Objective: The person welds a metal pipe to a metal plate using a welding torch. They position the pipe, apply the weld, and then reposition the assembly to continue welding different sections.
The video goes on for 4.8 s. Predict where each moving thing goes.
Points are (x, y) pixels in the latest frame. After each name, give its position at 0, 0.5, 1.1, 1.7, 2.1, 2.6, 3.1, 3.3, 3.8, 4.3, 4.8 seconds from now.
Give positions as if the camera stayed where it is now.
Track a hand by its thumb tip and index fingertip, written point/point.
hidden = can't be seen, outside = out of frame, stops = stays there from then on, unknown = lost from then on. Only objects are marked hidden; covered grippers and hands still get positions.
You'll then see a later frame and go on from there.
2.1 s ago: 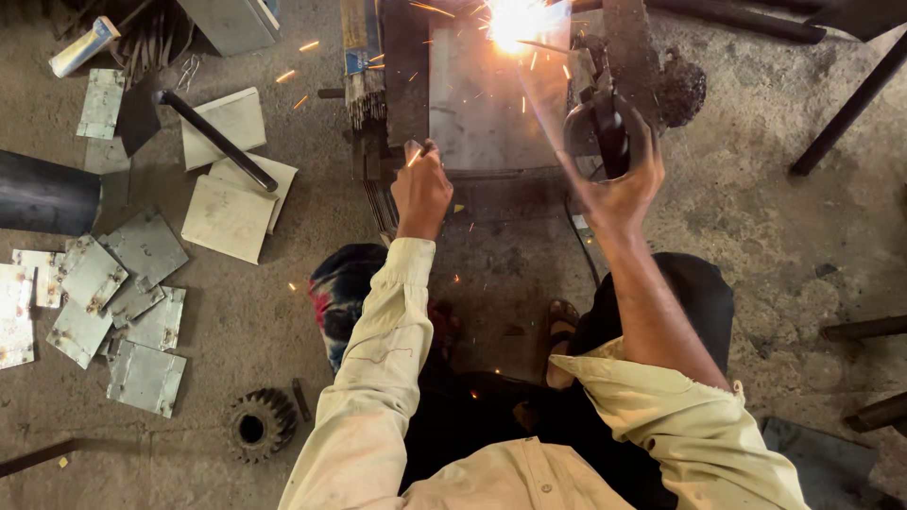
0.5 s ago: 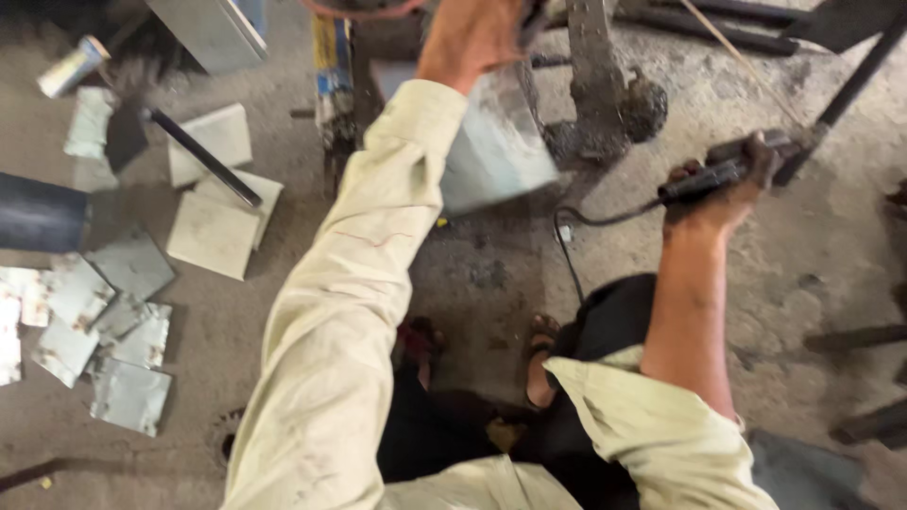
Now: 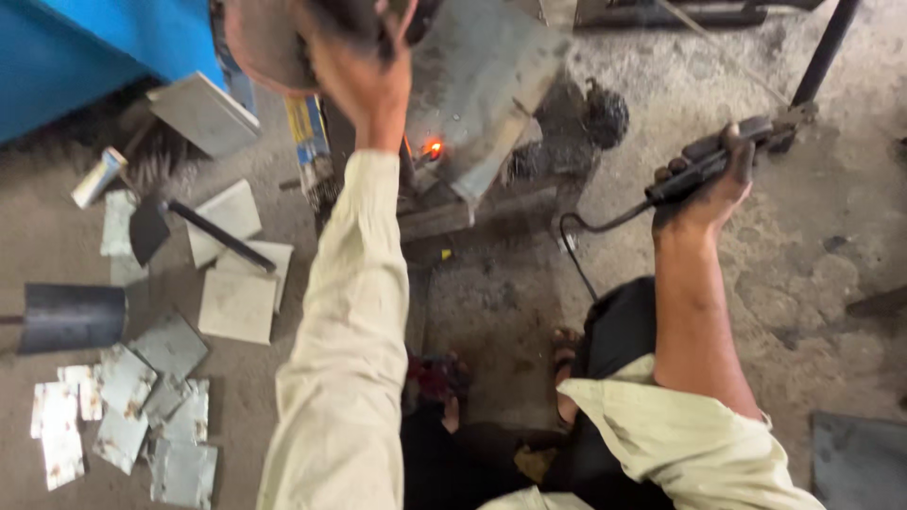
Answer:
metal pipe with welded plate: (446, 92) (286, 202) (332, 229) (389, 194) (381, 198) (391, 197) (408, 195) stops
black welding electrode holder with rod: (720, 157) (705, 153) (513, 274) (501, 223) (488, 224) (488, 212) (482, 219) (477, 215) (479, 210) stops
left hand: (393, 9)/(332, 4) (283, 176)/(245, 173) (343, 237)/(329, 236) (394, 232)/(383, 221) (387, 238)/(374, 228) (396, 238)/(384, 229) (414, 233)/(408, 224) stops
right hand: (741, 131)/(718, 147) (654, 167)/(742, 120) (469, 298)/(537, 267) (463, 249)/(507, 207) (462, 244)/(485, 210) (463, 234)/(487, 199) (458, 238)/(482, 206) (455, 234)/(473, 198) (459, 232)/(475, 191) stops

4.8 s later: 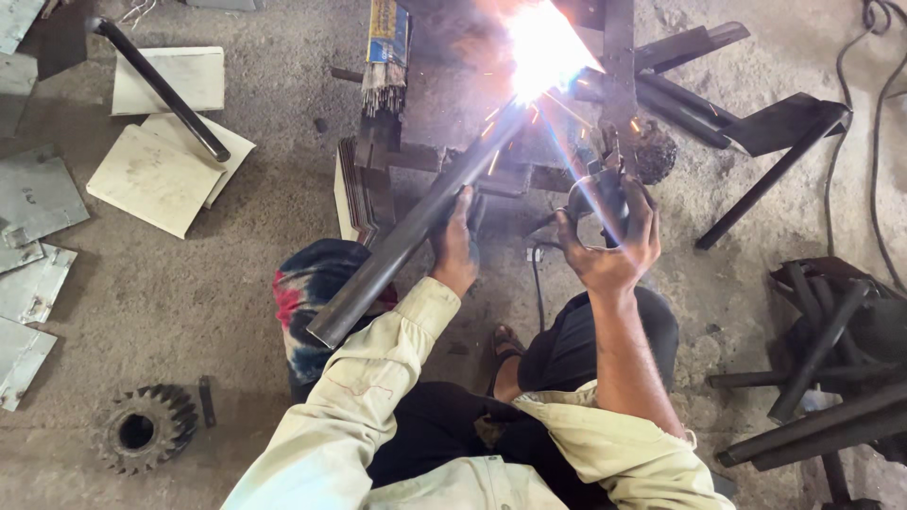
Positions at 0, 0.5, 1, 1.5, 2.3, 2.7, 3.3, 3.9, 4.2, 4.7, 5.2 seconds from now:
black welding electrode holder with rod: (611, 195) (619, 193) (606, 194) (599, 194) (612, 199) (605, 193) (598, 190) (618, 196) (611, 191) (605, 184) (580, 194)
right hand: (566, 209)/(625, 180) (568, 201)/(635, 179) (560, 209)/(618, 181) (554, 209)/(613, 178) (561, 207)/(629, 178) (561, 209)/(623, 178) (557, 212)/(592, 182) (564, 208)/(634, 186) (563, 207)/(629, 179) (558, 200)/(622, 170) (549, 202)/(592, 173)

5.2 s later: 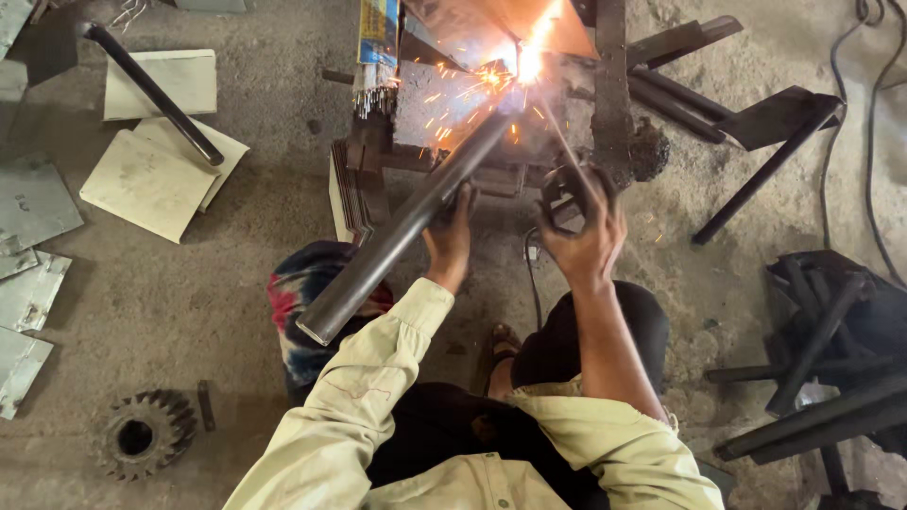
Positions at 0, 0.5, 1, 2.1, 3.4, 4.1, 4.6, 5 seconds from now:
black welding electrode holder with rod: (574, 187) (542, 195) (597, 188) (586, 187) (592, 183) stops
left hand: (466, 192)/(450, 172) (469, 188)/(455, 174) (469, 188)/(460, 172) (469, 190)/(459, 173) (469, 187)/(463, 179) stops
right hand: (543, 196)/(586, 166) (525, 216)/(555, 175) (550, 201)/(611, 175) (544, 200)/(585, 172) (550, 198)/(590, 165) (544, 195)/(572, 169) (545, 199)/(592, 168) (548, 196)/(609, 165)

